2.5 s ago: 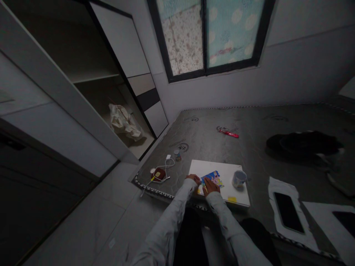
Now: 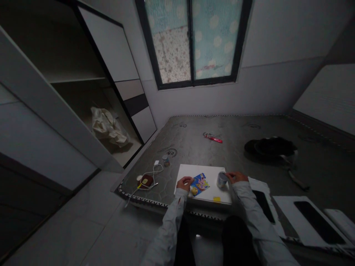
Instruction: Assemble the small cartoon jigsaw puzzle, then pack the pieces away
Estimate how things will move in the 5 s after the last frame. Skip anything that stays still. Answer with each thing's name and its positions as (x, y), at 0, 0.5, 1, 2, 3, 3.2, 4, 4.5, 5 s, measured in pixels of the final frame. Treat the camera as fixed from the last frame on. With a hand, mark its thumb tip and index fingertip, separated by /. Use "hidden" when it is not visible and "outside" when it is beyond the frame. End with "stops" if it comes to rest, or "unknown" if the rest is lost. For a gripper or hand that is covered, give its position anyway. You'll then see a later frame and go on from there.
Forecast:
small jigsaw piece: (192, 180) (210, 181) (225, 174) hidden hidden hidden hidden hidden hidden
small yellow jigsaw piece: hidden hidden hidden (194, 190) (194, 190) (194, 190) (194, 188) (202, 187) (227, 175)
left hand: (194, 179)/(192, 179) (210, 179)/(206, 180) (207, 176)/(205, 178) (186, 183)/(187, 182) unknown
right hand: (226, 171)/(227, 175) (210, 180)/(211, 181) (227, 173)/(226, 175) (224, 179)/(222, 178) (200, 198)/(196, 190) (200, 195)/(196, 188) (200, 192)/(196, 187) (205, 188)/(205, 188) (228, 175)/(227, 175)

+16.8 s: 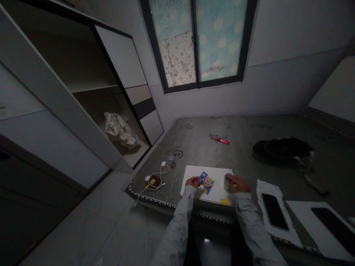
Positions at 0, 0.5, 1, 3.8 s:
left hand: (204, 181)/(201, 179) (225, 176)/(225, 173) (228, 182)/(230, 177) (203, 188)/(200, 187)
right hand: (226, 179)/(224, 177) (236, 180)/(234, 173) (235, 184)/(233, 176) (213, 196)/(206, 189)

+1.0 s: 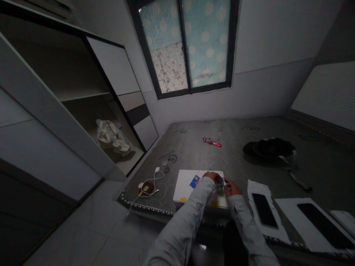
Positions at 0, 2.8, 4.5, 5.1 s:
left hand: (219, 184)/(220, 179) (196, 192)/(193, 191) (197, 198)/(197, 195) (194, 196)/(194, 193)
right hand: (226, 186)/(223, 178) (206, 200)/(200, 192) (209, 195)/(204, 191) (198, 197)/(197, 194)

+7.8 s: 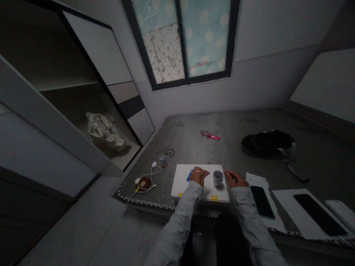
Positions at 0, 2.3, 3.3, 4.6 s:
left hand: (206, 174)/(209, 174) (153, 216)/(153, 214) (191, 178)/(191, 177) unknown
right hand: (227, 173)/(226, 172) (228, 209)/(230, 214) (221, 211)/(219, 214) (197, 188)/(194, 180)

